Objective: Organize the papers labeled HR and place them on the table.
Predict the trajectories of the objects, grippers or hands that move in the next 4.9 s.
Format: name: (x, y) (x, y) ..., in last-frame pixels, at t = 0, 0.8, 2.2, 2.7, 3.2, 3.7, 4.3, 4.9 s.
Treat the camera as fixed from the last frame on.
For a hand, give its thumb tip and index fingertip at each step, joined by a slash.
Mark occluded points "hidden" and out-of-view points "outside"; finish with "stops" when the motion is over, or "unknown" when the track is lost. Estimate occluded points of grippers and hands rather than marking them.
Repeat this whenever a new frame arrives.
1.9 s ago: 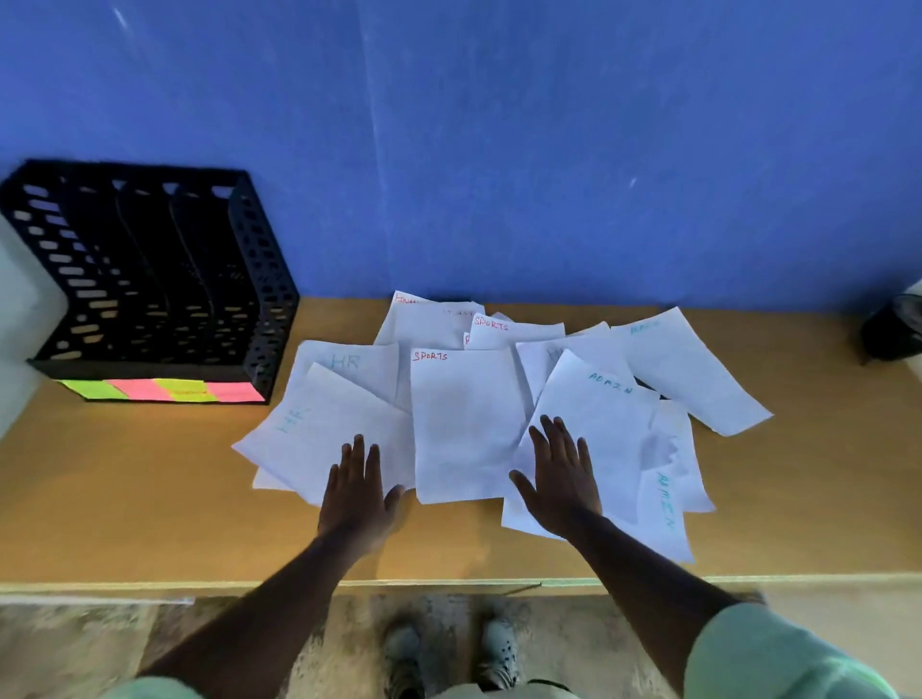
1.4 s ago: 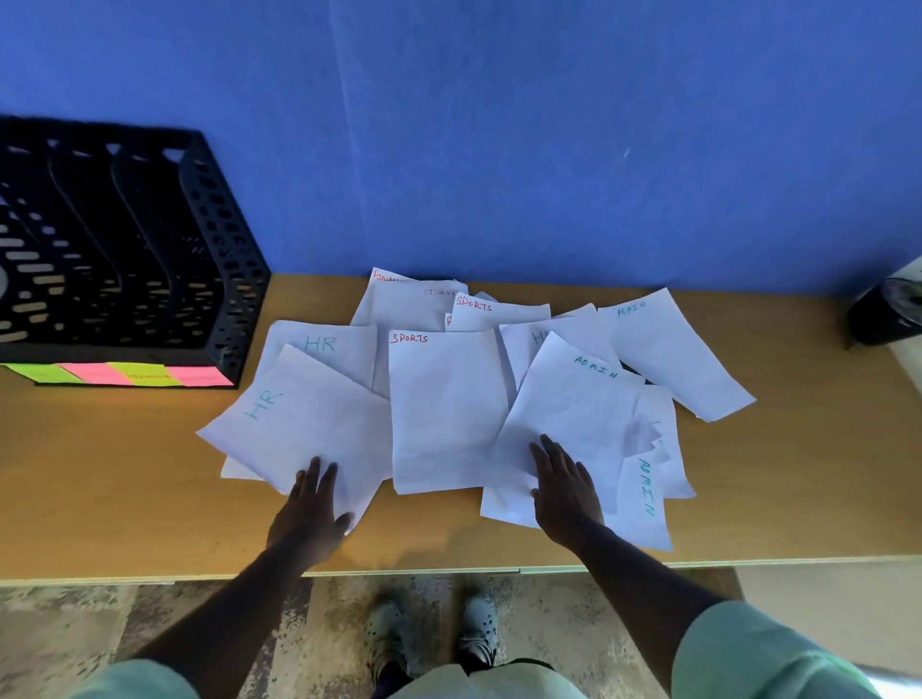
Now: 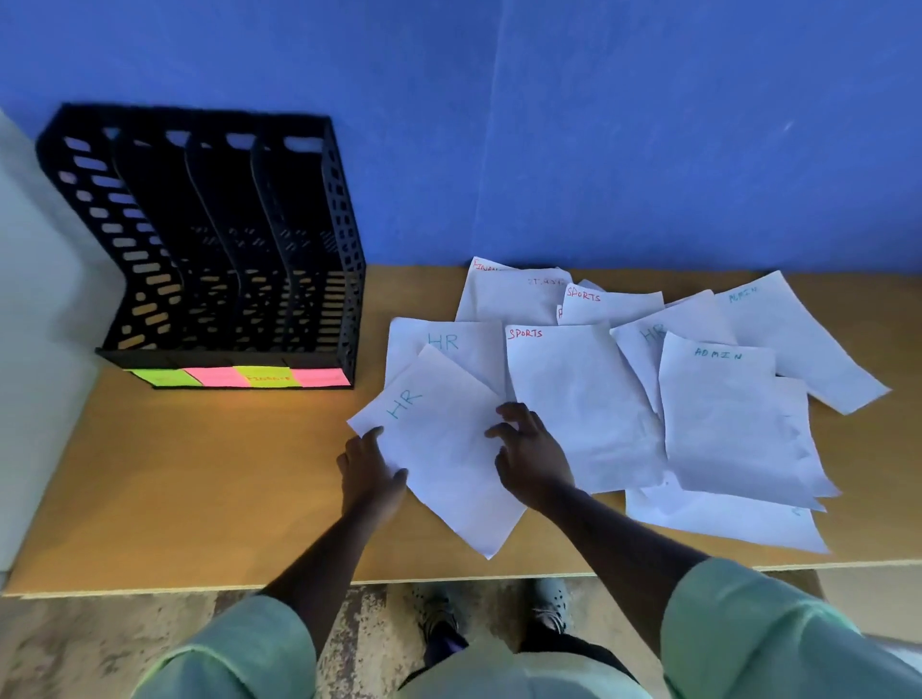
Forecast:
white papers labeled HR: (442, 444) (454, 415) (514, 415) (509, 424) (521, 423) (497, 433) (492, 426) (534, 442)
white sheet labeled HR: (651, 346) (651, 346) (668, 348) (592, 380) (504, 410) (476, 432) hidden hidden
white papers labeled ADMIN: (728, 421) (728, 421) (728, 421) (728, 421) (728, 421) (744, 423) (680, 401) (696, 399)
left hand: (405, 471)/(378, 430) (408, 490)/(344, 424) (466, 454)/(465, 429) (467, 458)/(457, 446) (488, 438)/(476, 436) (451, 465)/(456, 457) (446, 461)/(438, 435) (486, 467)/(480, 439)
right hand: (503, 453)/(491, 438) (523, 420)/(534, 410) (658, 411)/(665, 397) (572, 392)/(560, 372) (501, 440)/(483, 401) (686, 492)/(702, 449) (614, 449)/(618, 420) (659, 448)/(680, 421)

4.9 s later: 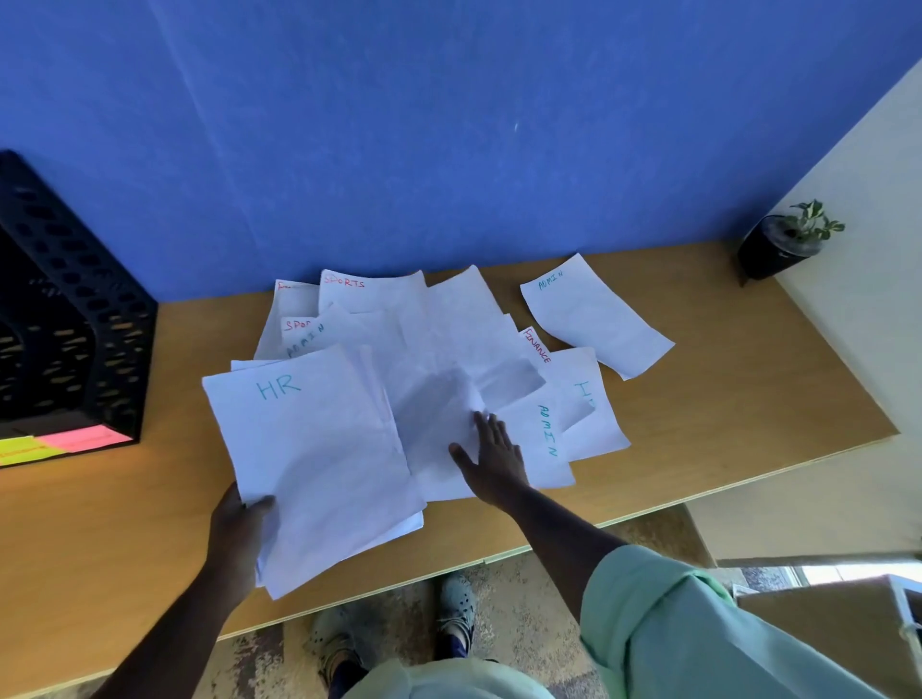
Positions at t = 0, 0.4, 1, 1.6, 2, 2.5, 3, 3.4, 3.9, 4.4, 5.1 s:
white papers labeled HR: (314, 464) (320, 464) (354, 469) (354, 438) (309, 460) (367, 444) (340, 423) (325, 399) (320, 423) (255, 483) (65, 521)
white sheet labeled HR: (591, 411) (591, 411) (582, 397) (577, 292) (357, 337) (368, 449) (327, 430) hidden hidden hidden hidden
white papers labeled ADMIN: (411, 396) (289, 396) stops
left hand: (276, 500)/(271, 472) (277, 502)/(273, 475) (311, 498)/(306, 477) (306, 467)/(303, 449) (276, 459)/(273, 438) (301, 455)/(303, 422) (284, 426)/(279, 400) (280, 420)/(264, 398) (254, 445)/(255, 446) (147, 494)/(71, 482) outside
right hand: (455, 442)/(482, 411) (548, 426)/(576, 425) (589, 434)/(587, 442) (584, 326)/(586, 331) (435, 294)/(440, 294) (418, 351)/(429, 364) (393, 376)/(396, 358) (361, 386)/(374, 370) (362, 421)/(378, 390) (317, 431)/(322, 409) (209, 534)/(189, 502)

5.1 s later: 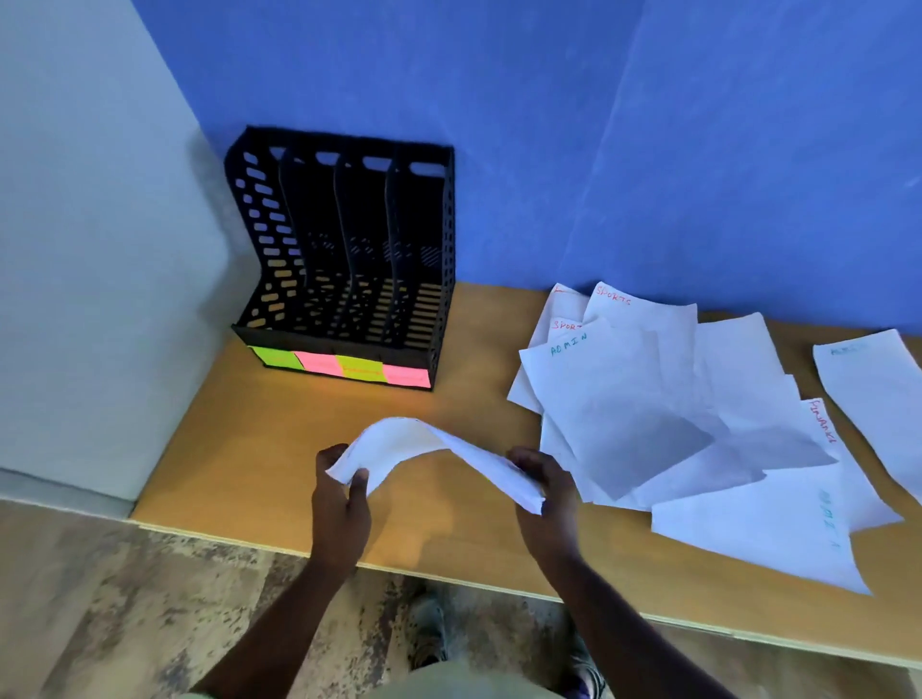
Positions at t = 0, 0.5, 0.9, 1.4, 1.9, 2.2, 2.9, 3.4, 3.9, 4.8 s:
white papers labeled HR: (429, 440) (431, 432) (435, 406) (457, 428) (450, 422) (456, 421) (360, 482) (286, 477) (291, 467) (288, 431)
left hand: (363, 463)/(360, 445) (353, 440)/(349, 423) (366, 450)/(368, 427) (404, 408)/(398, 383) (400, 438)/(413, 429) (397, 439)/(406, 431) (289, 471)/(260, 495) (200, 459)/(176, 472) (200, 452)/(184, 464) (389, 443)/(396, 435)
right hand: (515, 493)/(511, 460) (501, 462)/(507, 462) (477, 441)/(486, 429) (501, 422)/(502, 411) (473, 436)/(477, 412) (470, 445)/(481, 417) (398, 492)/(400, 497) (308, 479)/(306, 486) (311, 475)/(308, 483) (567, 447)/(562, 460)

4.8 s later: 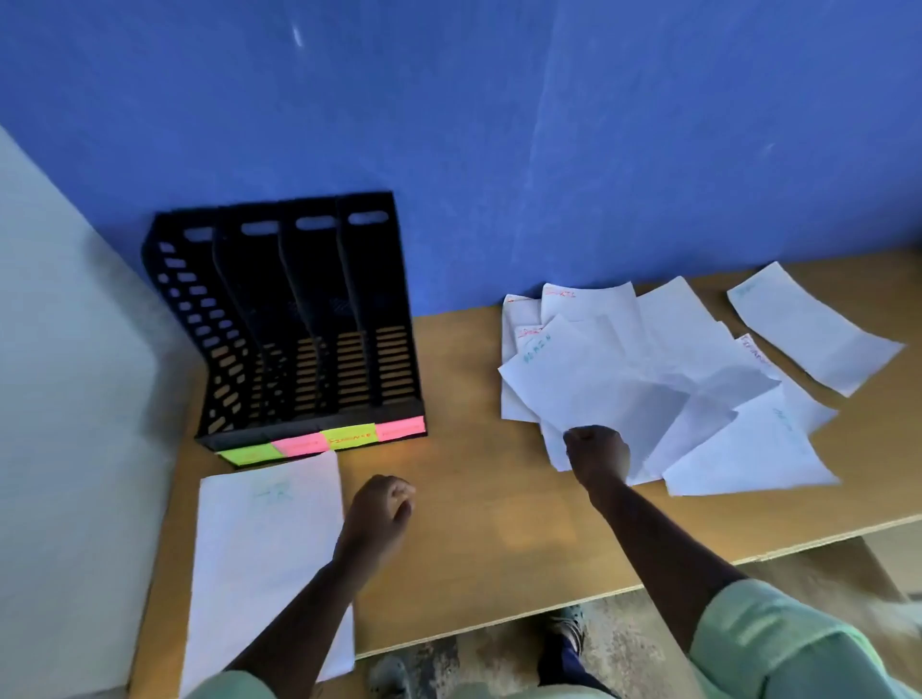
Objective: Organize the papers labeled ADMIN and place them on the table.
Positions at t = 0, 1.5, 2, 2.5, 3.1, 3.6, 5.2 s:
white papers labeled ADMIN: (591, 392) (565, 411) (585, 435) (632, 425) (661, 408) (744, 360) (656, 420)
white sheet labeled ADMIN: (749, 450) (749, 450) (744, 445) (739, 441) (825, 354) (824, 251) hidden
white sheet labeled ADMIN: (810, 327) (810, 327) (810, 327) (810, 327) (810, 327) (810, 327) (791, 325)
left hand: (409, 506)/(413, 495) (539, 411)/(533, 411) (559, 433)/(550, 431) (614, 424)/(605, 428) (643, 395)/(636, 394) (685, 353)/(674, 347) (632, 425)/(620, 412)
right hand: (578, 447)/(579, 462) (649, 447)/(646, 448) unknown

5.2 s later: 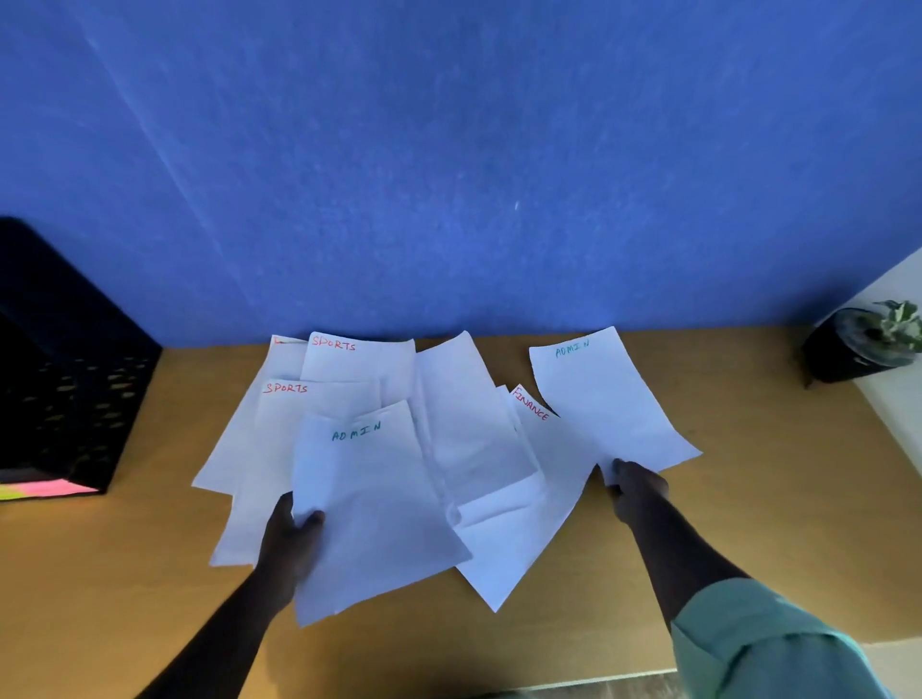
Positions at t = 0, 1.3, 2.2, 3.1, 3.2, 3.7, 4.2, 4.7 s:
white papers labeled ADMIN: (375, 507) (353, 502) (251, 433) (81, 532) (50, 553) (98, 570) (145, 579) (111, 563)
white sheet labeled ADMIN: (608, 404) (366, 499) hidden hidden hidden hidden hidden hidden
left hand: (317, 517)/(315, 498) (306, 517)/(312, 491) (193, 474)/(165, 454) outside outside outside/(5, 567) (25, 554)/outside outside/(9, 618)
right hand: (619, 457)/(625, 460) (357, 579)/(369, 579) (312, 487)/(304, 455) (152, 542)/(150, 520) (112, 566)/(120, 536) (162, 569)/(196, 516) (254, 549)/(257, 533) (209, 612)/(184, 579)

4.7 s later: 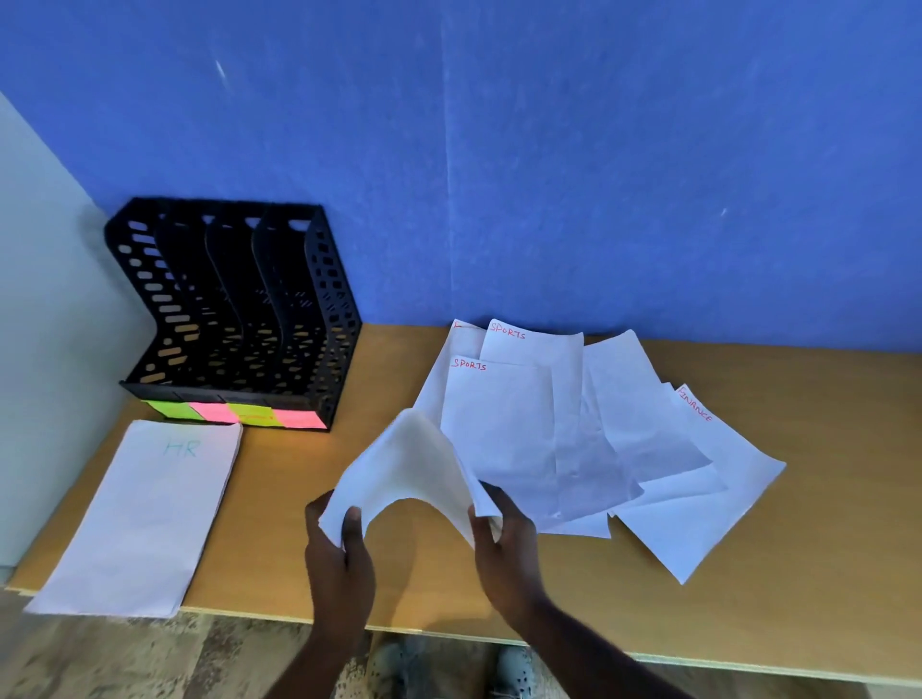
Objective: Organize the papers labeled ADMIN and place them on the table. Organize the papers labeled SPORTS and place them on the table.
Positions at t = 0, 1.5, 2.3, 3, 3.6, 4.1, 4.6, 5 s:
white papers labeled ADMIN: (411, 464) (403, 479) (379, 478) (276, 529) (270, 520) stops
left hand: (346, 509)/(346, 491) (347, 478)/(334, 436) (314, 484)/(325, 467) (196, 538)/(209, 542) (215, 509)/(229, 506) (334, 477)/(339, 476) (459, 448)/(455, 447) (454, 451)/(451, 451)
right hand: (473, 519)/(459, 487) (450, 477)/(452, 466) (435, 483)/(434, 482) (341, 534)/(341, 533) (328, 520)/(328, 523) (455, 464)/(447, 464) (528, 461)/(564, 448) (535, 455)/(543, 468)

